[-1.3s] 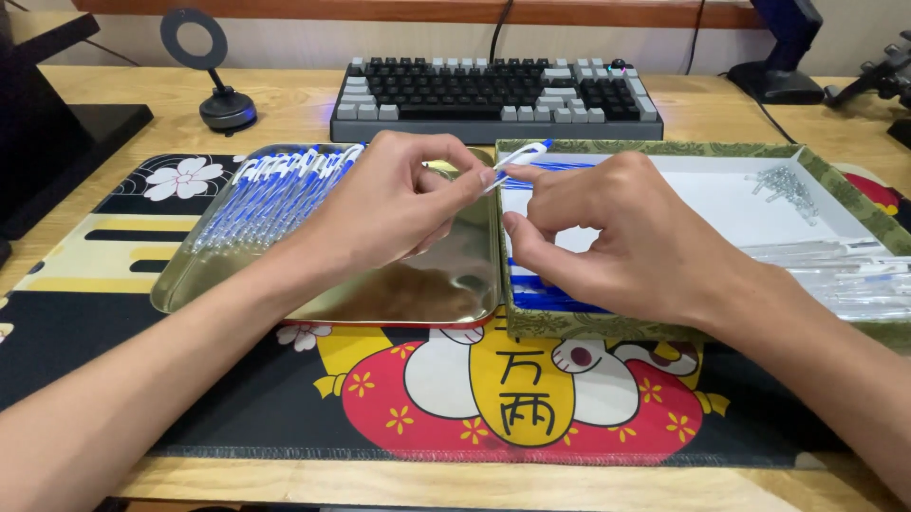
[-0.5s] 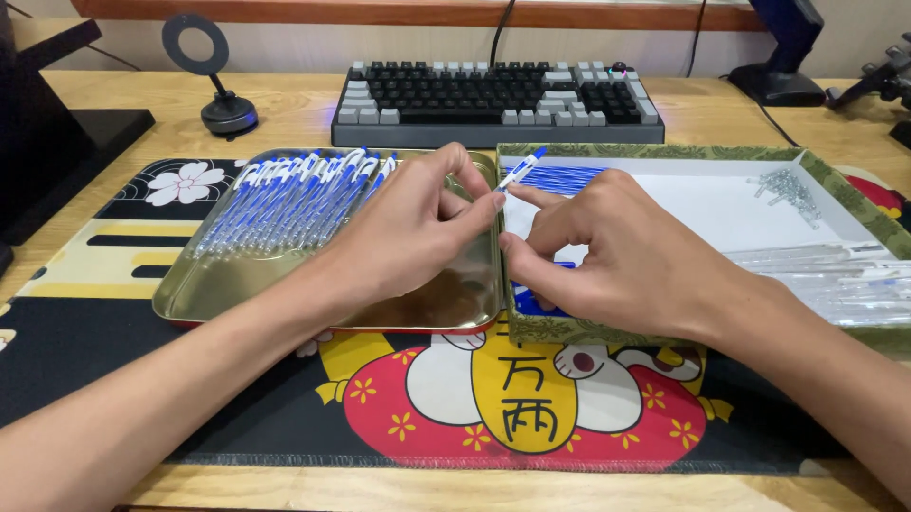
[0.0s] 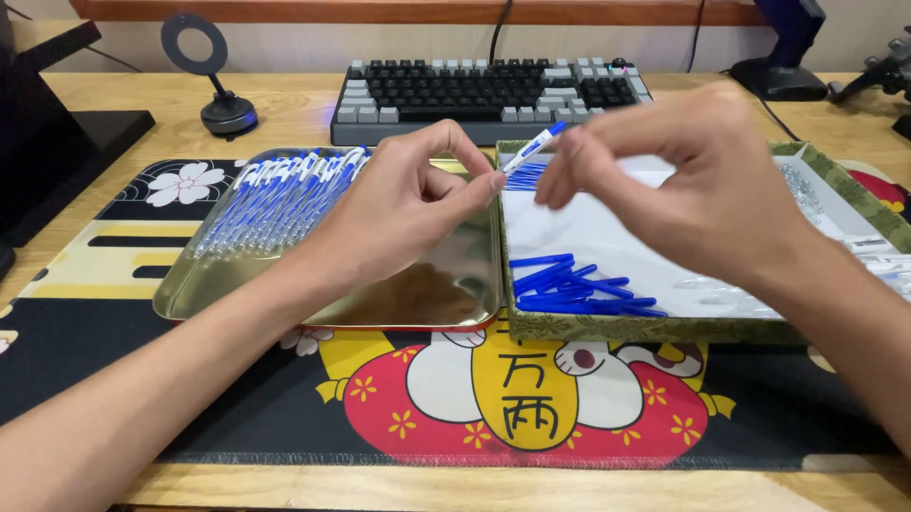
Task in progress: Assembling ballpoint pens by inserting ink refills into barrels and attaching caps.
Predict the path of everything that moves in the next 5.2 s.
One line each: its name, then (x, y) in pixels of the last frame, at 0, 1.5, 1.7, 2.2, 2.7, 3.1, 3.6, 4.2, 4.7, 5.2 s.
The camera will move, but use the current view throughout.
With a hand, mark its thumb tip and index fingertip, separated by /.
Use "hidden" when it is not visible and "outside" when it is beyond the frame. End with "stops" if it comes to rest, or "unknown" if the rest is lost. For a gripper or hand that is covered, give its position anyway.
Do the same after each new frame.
clear pen barrel with white clip: (497, 176) (451, 147) (456, 153) (461, 164) (461, 162) (464, 167) (506, 201) (460, 191) (439, 132) (447, 160)
blue pen plunger: (557, 129) (539, 247) (544, 268) (546, 279) hidden hidden hidden hidden hidden hidden
thin blue ink refill: hidden (454, 145) (464, 151) (469, 164) (467, 162) (469, 167) (521, 206) (595, 154) (560, 156) (542, 177)
left hand: (507, 181)/(486, 195) (443, 119)/(468, 158) (449, 129)/(473, 161) (460, 135)/(484, 174) (456, 131)/(479, 172) (466, 142)/(485, 174) (484, 199)/(492, 198) (456, 205)/(426, 221) (447, 169)/(437, 173) (473, 170)/(476, 185)
right hand: (558, 138)/(548, 210) (577, 239)/(555, 232) (573, 285)/(543, 270) (561, 298)/(536, 283) (551, 297)/(525, 286) (548, 241)/(555, 261) (554, 232)/(544, 220) (650, 158)/(657, 160) (615, 166)/(616, 165) (592, 181)/(592, 185)

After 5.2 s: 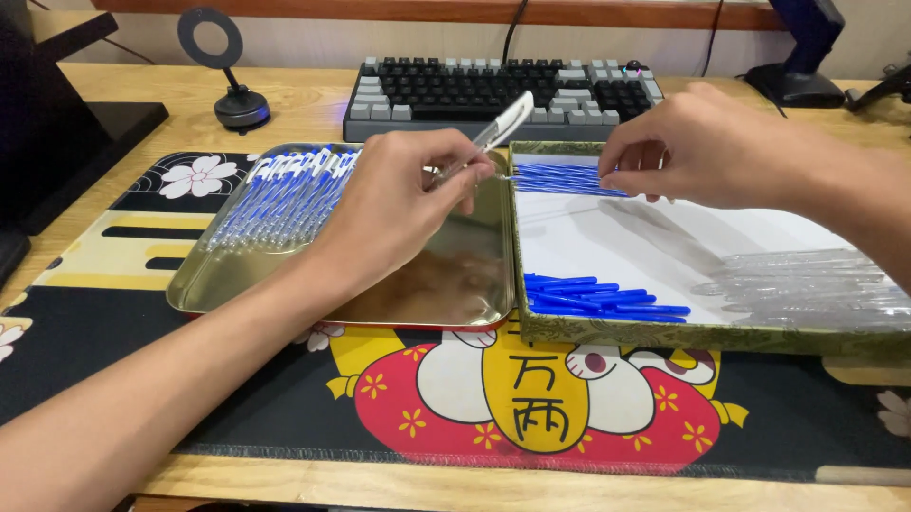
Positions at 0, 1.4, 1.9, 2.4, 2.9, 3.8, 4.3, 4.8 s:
clear pen barrel with white clip: (467, 156) (480, 160) (471, 154) (497, 159) (500, 134) (765, 248) (844, 282) hidden
clear pen barrel with white clip: hidden hidden hidden hidden (361, 191) hidden hidden (408, 190)
small metal spring: hidden (504, 177) (748, 157) hidden hidden hidden hidden hidden
left hand: (493, 168)/(495, 182) (502, 171)/(494, 201) (500, 155)/(497, 184) (509, 168)/(504, 210) (498, 158)/(536, 194) (485, 170)/(516, 163) (489, 172)/(519, 165) (436, 188)/(404, 165)
right hand: (609, 181)/(609, 186) (499, 188)/(502, 181) (745, 161)/(767, 163) (765, 178)/(757, 166) (503, 114)/(522, 149) unknown

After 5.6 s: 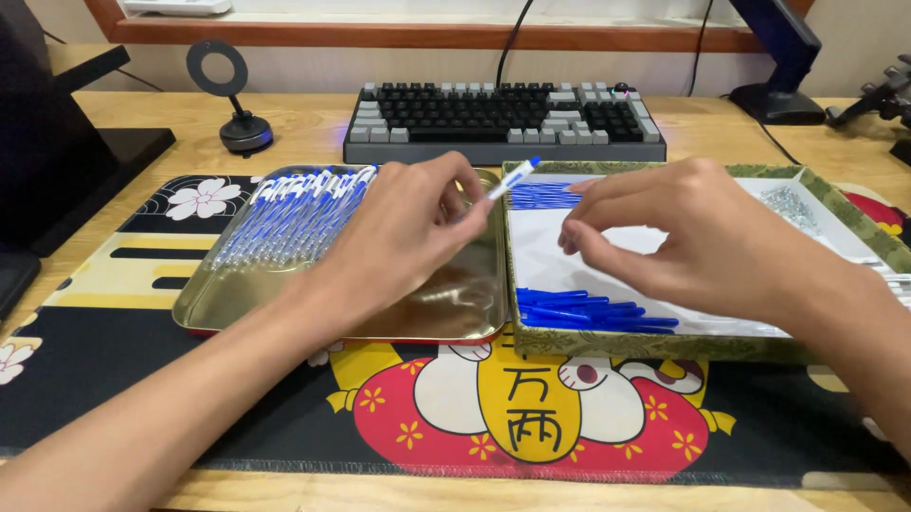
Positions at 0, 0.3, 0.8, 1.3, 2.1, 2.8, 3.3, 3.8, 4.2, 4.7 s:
clear pen barrel with white clip: (487, 198) (506, 204) (503, 208) (505, 200) (508, 206) (477, 181) (478, 190) (480, 192) (489, 203) (508, 220)
blue pen plunger: (534, 162) (570, 178) (560, 181) (556, 166) (585, 190) (624, 186) (551, 299) (553, 303) hidden hidden
thin blue ink refill: hidden hidden hidden hidden hidden (489, 176) (488, 185) (491, 189) (503, 202) (521, 225)
left hand: (490, 211)/(484, 214) (510, 205)/(509, 212) (512, 206)/(509, 216) (515, 209)/(497, 217) (508, 207)/(500, 210) (475, 167)/(481, 203) (479, 172)/(480, 209) (483, 179)/(481, 208) (505, 205)/(502, 211) (500, 221)/(501, 213)
right hand: (568, 240)/(574, 254) (533, 272)/(543, 292) (519, 273)/(533, 295) (523, 245)/(560, 280) (575, 211)/(569, 201) (655, 198)/(639, 207) (561, 312)/(536, 309) (559, 316)/(536, 313) (575, 218)/(577, 211) (559, 252)/(546, 243)

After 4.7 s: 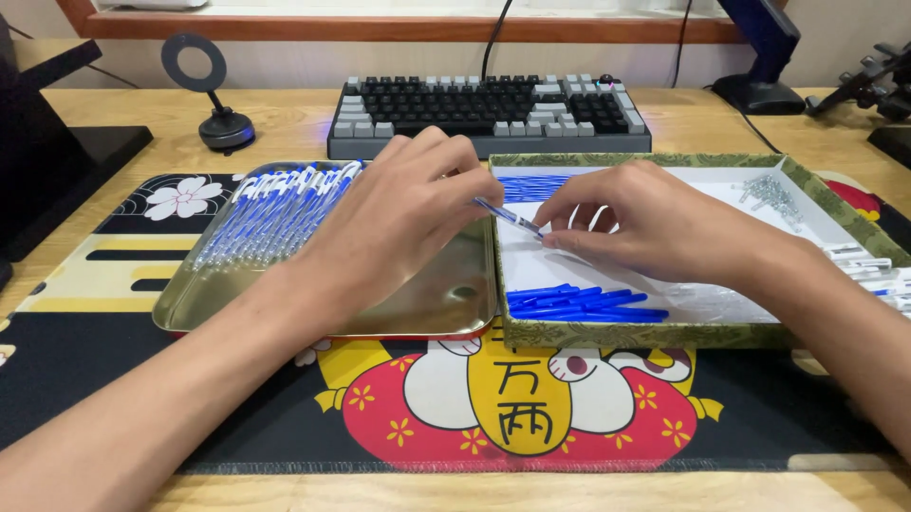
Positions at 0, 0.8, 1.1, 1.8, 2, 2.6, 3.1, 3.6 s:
clear pen barrel with white clip: (495, 212) (451, 192) (450, 157) (436, 162) (440, 164) (456, 171) (473, 167) (482, 206)
thin blue ink refill: (508, 216) (574, 169) (548, 179) (548, 192) (542, 195) hidden hidden hidden
left hand: (487, 212)/(488, 205) (457, 198)/(451, 197) (502, 184)/(485, 161) (466, 160)/(464, 185) (469, 166)/(474, 180) (489, 178)/(488, 198) (500, 172)/(489, 236) (523, 202)/(491, 267)
right hand: (547, 243)/(534, 234) (621, 187)/(624, 187) (597, 201)/(597, 196) (601, 206)/(604, 206) (583, 203)/(598, 195) (533, 201)/(541, 203) (560, 201)/(560, 206) (799, 208)/(798, 209)

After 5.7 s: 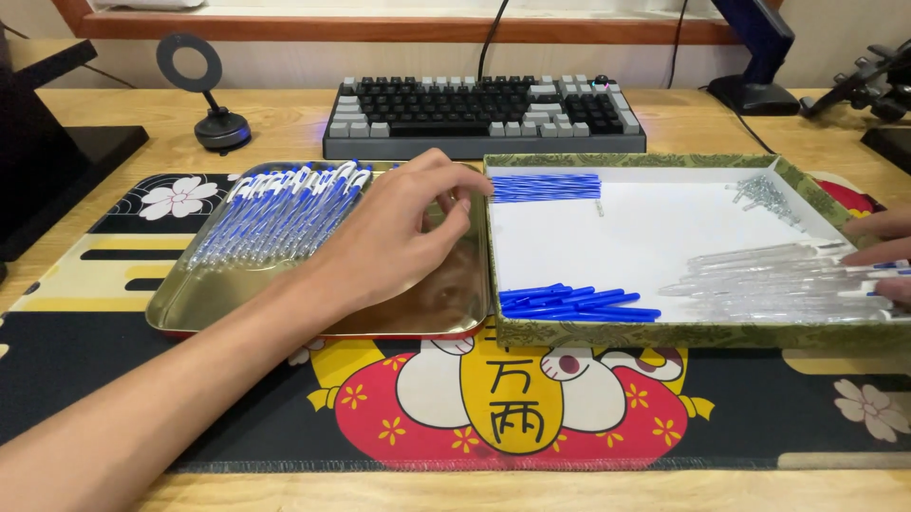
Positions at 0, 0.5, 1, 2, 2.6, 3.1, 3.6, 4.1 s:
clear pen with white clip and blue button: hidden hidden hidden (365, 205) (398, 211) (438, 201) (483, 192) (471, 193)
left hand: (467, 203)/(495, 198) (464, 200)/(490, 199) (458, 202)/(487, 201) (404, 211)/(394, 223) (393, 212)/(362, 223) (440, 205)/(444, 222) (497, 181)/(504, 222) (482, 180)/(504, 204)
right hand: (862, 284)/(840, 251) (641, 229)/(596, 203) (580, 247)/(559, 218) (617, 184)/(619, 190) (602, 212)/(564, 176) (575, 235)/(545, 224) (529, 248)/(500, 252) (708, 242)/(683, 231)

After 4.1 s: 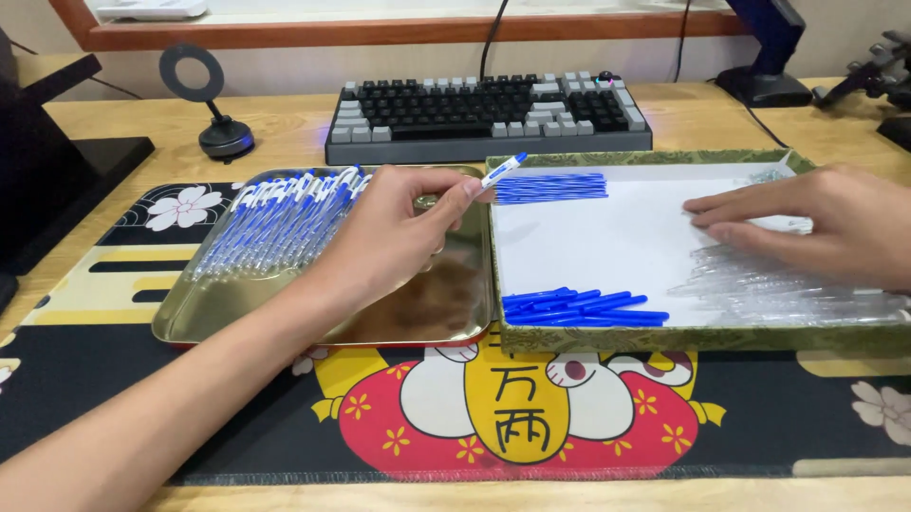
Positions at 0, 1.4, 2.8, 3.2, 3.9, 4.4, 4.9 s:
small metal spring: (554, 207) (554, 207) (554, 207) (554, 207) (659, 228) (685, 209) (720, 178)
left hand: (480, 180)/(503, 204) (484, 181)/(472, 250) (470, 180)/(502, 170) (474, 181)/(497, 166) (473, 185)/(492, 178) (481, 190)/(499, 181) (478, 191)/(497, 185)
right hand: (714, 237)/(689, 227) (684, 206)/(668, 192) (592, 212)/(560, 212) (694, 241)/(672, 216) (676, 231)/(668, 226) (698, 208)/(694, 211) (730, 177)/(728, 172)

